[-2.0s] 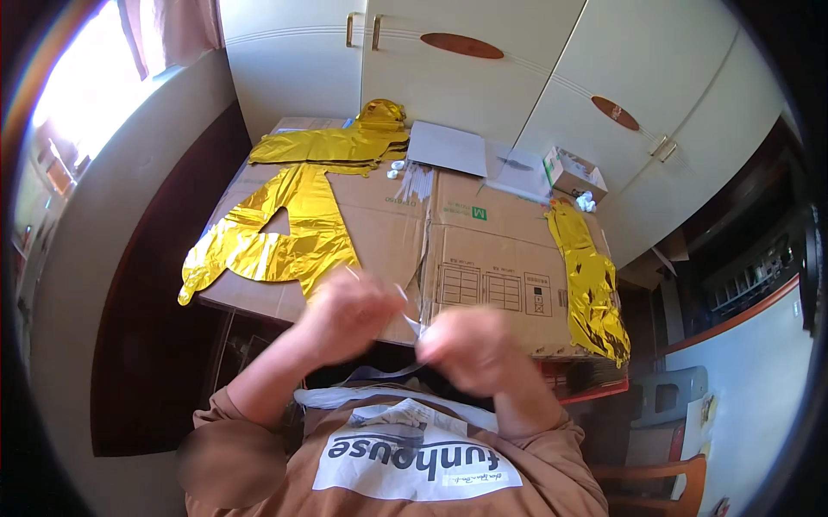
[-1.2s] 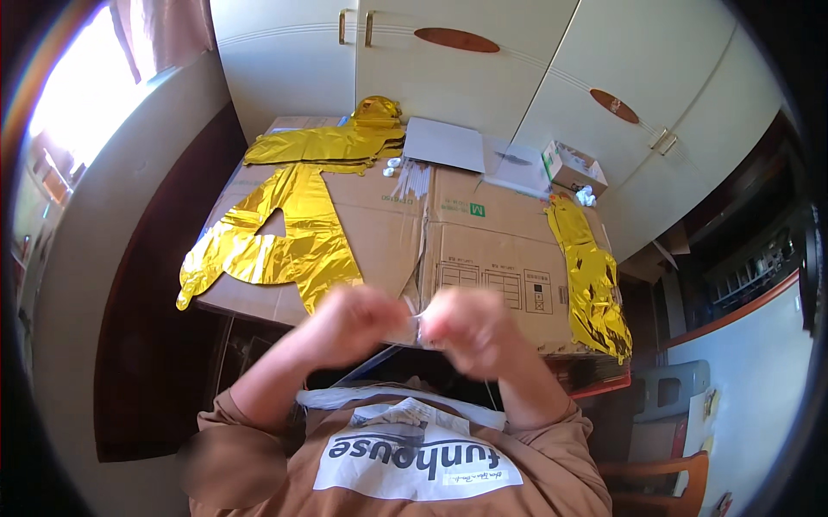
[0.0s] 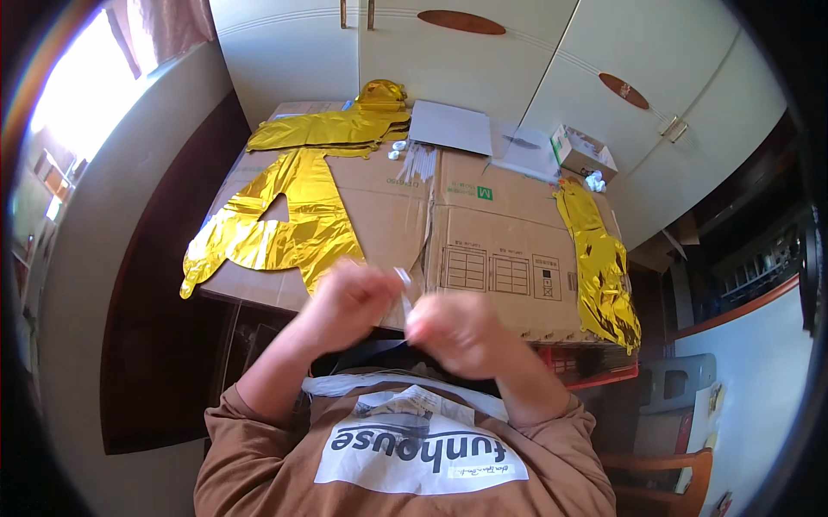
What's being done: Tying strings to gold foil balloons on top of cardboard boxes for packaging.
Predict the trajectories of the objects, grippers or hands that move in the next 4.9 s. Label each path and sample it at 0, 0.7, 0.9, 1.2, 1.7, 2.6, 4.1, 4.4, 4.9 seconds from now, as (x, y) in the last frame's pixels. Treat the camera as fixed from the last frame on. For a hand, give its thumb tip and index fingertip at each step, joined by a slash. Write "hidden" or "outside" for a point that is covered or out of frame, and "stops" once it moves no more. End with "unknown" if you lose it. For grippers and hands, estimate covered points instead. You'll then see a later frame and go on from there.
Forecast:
white ribbon string: (404, 284) (390, 301) (431, 337) (428, 329) (431, 306) (414, 254) (419, 287) (413, 297) (409, 307)
left hand: (393, 291)/(401, 287) (388, 310)/(403, 307) (418, 345)/(430, 343) (414, 324)/(433, 318) (420, 323)/(439, 312) (399, 266)/(420, 262) (422, 294)/(430, 308) (411, 303)/(416, 314) (410, 313)/(409, 319)
right hand: (405, 330)/(420, 330) (409, 320)/(420, 317) (443, 259)/(451, 271) (429, 283)/(436, 286) (434, 282)/(436, 280) (421, 266)/(429, 263) (429, 316)/(435, 296) (421, 318)/(426, 301) (420, 318)/(419, 302)

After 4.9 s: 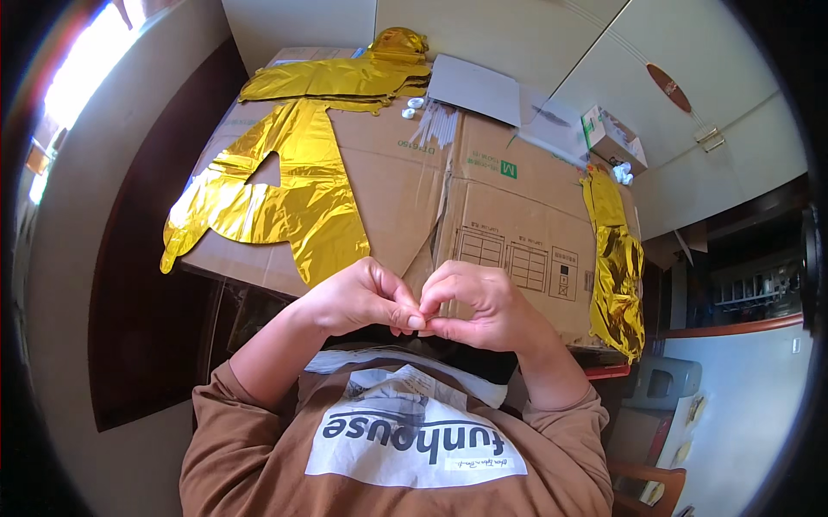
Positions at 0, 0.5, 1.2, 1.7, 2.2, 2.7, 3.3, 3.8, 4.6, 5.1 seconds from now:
white ribbon string: (420, 322) (420, 342) (412, 319) (401, 261) (379, 135) (395, 126) stops
left hand: (418, 318)/(416, 323) (416, 325)/(420, 335) (406, 306)/(416, 311) (387, 252)/(401, 261) (326, 211)/(337, 209) (337, 274)/(353, 266) (361, 361)/(361, 354) (374, 360)/(372, 354) (371, 356)/(373, 352) (374, 368)/(374, 362)
right hand: (430, 328)/(432, 311) (431, 344)/(437, 329) (423, 321)/(425, 306) (413, 269)/(422, 256) (381, 134)/(395, 140) (419, 125)/(426, 128) (401, 366)/(404, 362) (407, 353)/(409, 350) (391, 358)/(392, 358) (393, 356)/(395, 354)

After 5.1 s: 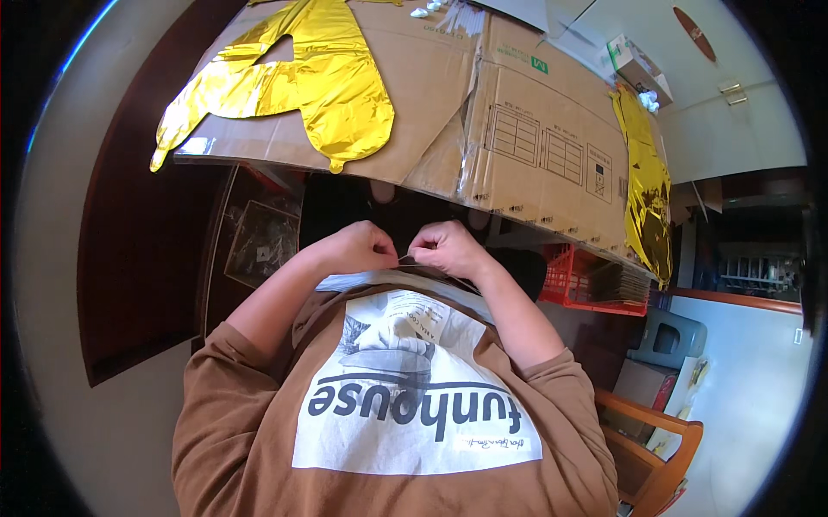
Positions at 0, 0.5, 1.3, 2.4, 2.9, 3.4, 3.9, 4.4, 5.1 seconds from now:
white ribbon string: (404, 258) (415, 255) (461, 240) (442, 207) (485, 202) (462, 149) (427, 86) (445, 93) (545, 194)
left hand: (390, 268)/(390, 262) (414, 275)/(406, 268) (465, 182)/(459, 182) (389, 157)/(427, 176) (450, 245)/(455, 246) (442, 146)/(446, 146) (425, 105)/(430, 118) (448, 108)/(459, 104) (506, 154)/(516, 158)
right hand: (413, 254)/(414, 253) (424, 254)/(420, 260) (480, 247)/(413, 238) (432, 240)/(445, 234) (503, 141)/(511, 160) (488, 183)/(484, 191) (433, 241)/(443, 236) (478, 222)/(487, 227) (548, 121)/(548, 130)

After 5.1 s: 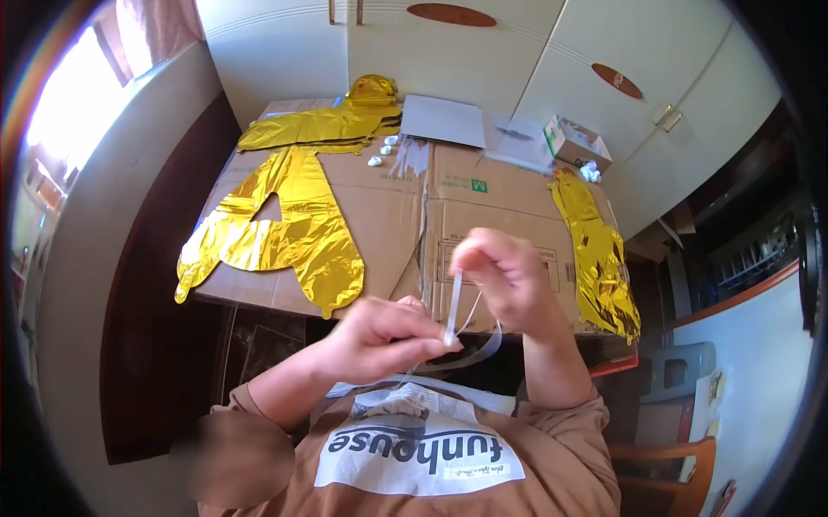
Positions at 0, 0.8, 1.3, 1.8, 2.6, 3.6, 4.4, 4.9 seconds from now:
white ribbon string: (450, 336) (403, 248) (424, 268) (424, 253) (442, 284) (430, 317) (380, 162) (377, 158)
left hand: (421, 318)/(429, 317) (408, 274)/(413, 268) (416, 279)/(429, 277) (418, 276)/(430, 270) (429, 293)/(439, 288) (425, 317)/(431, 320) (329, 266)/(338, 258) (357, 367)/(359, 364)
right hand: (447, 288)/(451, 290) (431, 306)/(438, 308) (442, 283)/(448, 283) (446, 293)/(452, 294) (438, 272)/(472, 279) (441, 329)/(443, 313) (379, 165)/(389, 164) (431, 376)/(433, 372)

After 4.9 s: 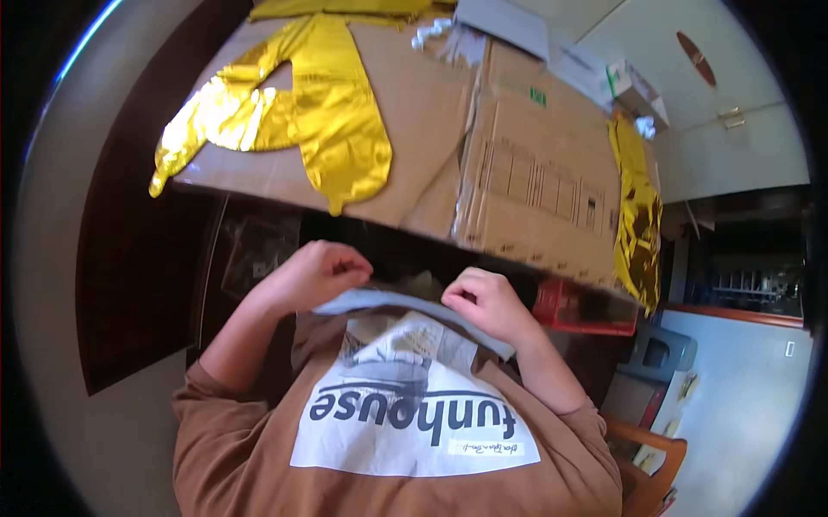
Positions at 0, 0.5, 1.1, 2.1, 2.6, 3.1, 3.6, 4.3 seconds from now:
white ribbon string: hidden hidden (389, 273) (424, 297) (432, 201) (538, 253) (506, 219) (461, 153)
left hand: (363, 278)/(365, 273) (376, 290)/(376, 283) (374, 269)/(375, 264) (381, 320)/(396, 332) (397, 142)/(417, 135) (478, 286)/(485, 296) (464, 220)/(473, 214) (471, 176)/(488, 186)
right hand: (449, 300)/(451, 295) (398, 289)/(398, 285) (390, 282)/(387, 283) (442, 278)/(442, 277) (461, 258)/(459, 266) (573, 190)/(561, 203) (577, 249)/(575, 267) (489, 259)/(486, 259)

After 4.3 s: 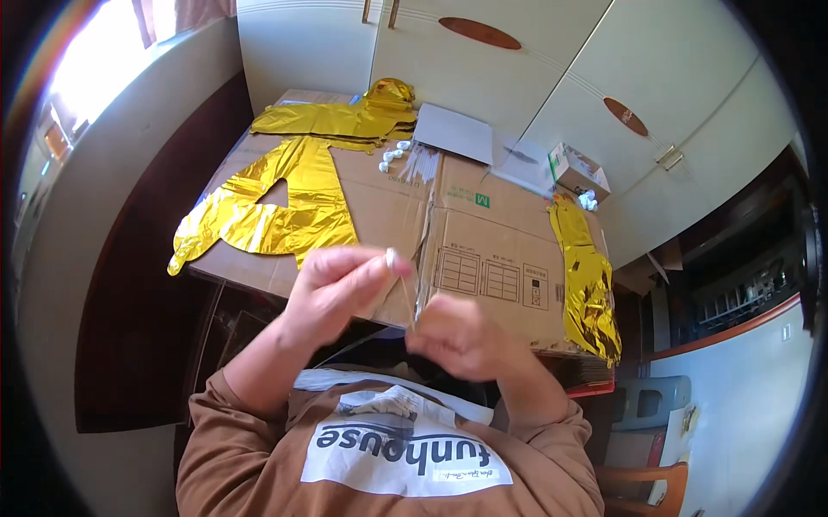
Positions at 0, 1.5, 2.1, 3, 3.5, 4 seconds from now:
white ribbon string: (395, 265) (393, 265) (402, 254) (436, 308) (418, 270) (426, 301)
left hand: (399, 279)/(412, 284) (389, 273)/(400, 278) (408, 272)/(412, 282) (432, 317)/(436, 314) (412, 275)/(426, 269) (417, 301)/(432, 304)
right hand: (421, 331)/(421, 331) (416, 315)/(420, 323) (414, 328)/(419, 326) (447, 279)/(447, 287) (414, 307)/(428, 306) (434, 285)/(420, 311)

